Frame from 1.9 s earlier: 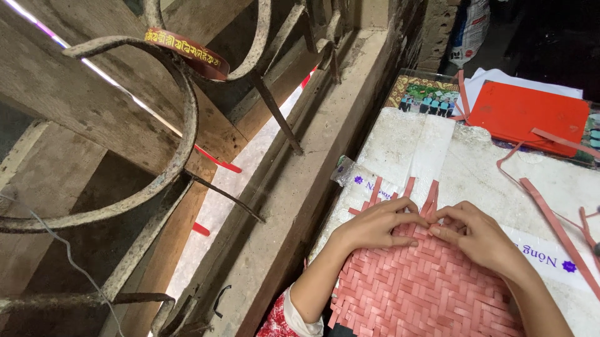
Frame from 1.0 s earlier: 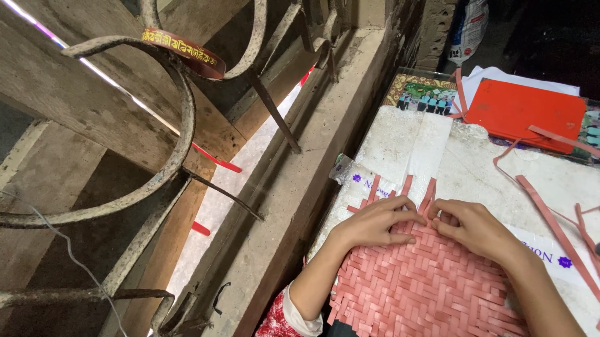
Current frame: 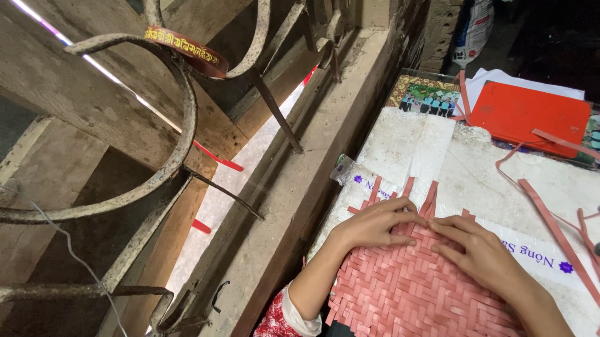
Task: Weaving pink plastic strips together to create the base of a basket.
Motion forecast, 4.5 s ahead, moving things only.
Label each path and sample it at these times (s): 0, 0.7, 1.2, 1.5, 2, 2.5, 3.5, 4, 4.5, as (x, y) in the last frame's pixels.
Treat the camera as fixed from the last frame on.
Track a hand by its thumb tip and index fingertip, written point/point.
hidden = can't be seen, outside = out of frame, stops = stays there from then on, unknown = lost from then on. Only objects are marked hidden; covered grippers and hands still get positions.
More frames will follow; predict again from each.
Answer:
left hand: (414, 244)/(426, 225) (413, 244)/(427, 211) (415, 245)/(427, 201) stops
right hand: (435, 249)/(432, 225) (433, 260)/(429, 227) (439, 212)/(438, 217) (434, 202)/(432, 213) (431, 224)/(423, 220) (427, 230)/(421, 228) (434, 214)/(431, 213) (428, 222)/(429, 225) (426, 223)/(425, 208)

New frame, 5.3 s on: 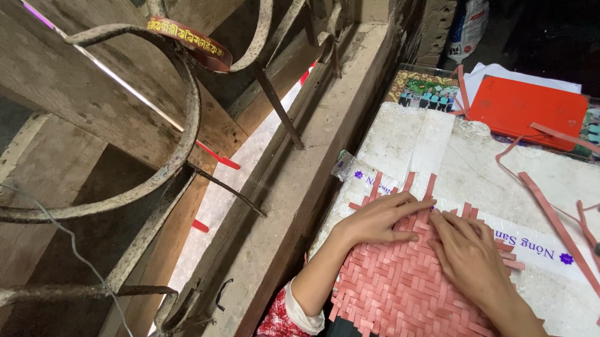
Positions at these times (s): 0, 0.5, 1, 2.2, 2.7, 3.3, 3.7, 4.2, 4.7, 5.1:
left hand: (417, 237)/(434, 202) (418, 238)/(435, 210) (417, 238)/(435, 212) (418, 240)/(429, 184) (421, 239)/(427, 182) (422, 260)/(430, 180) (420, 257)/(430, 180) stops
right hand: (431, 241)/(431, 215) (433, 246)/(432, 220) (448, 238)/(442, 214) (420, 257)/(430, 219) (490, 226)/(488, 206) (465, 227)/(472, 204) (470, 223)/(472, 219) (476, 230)/(473, 237) (467, 232)/(459, 235) (462, 227)/(473, 233)

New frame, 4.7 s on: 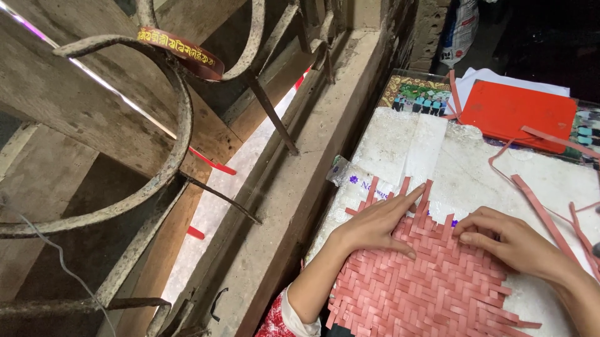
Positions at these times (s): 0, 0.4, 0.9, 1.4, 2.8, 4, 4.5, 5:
right hand: (461, 236)/(453, 238) (457, 231)/(467, 236) (462, 235)/(455, 229) (455, 230)/(452, 225) (456, 234)/(466, 236) (462, 263)/(462, 250) (464, 265)/(461, 226) (469, 261)/(460, 231)

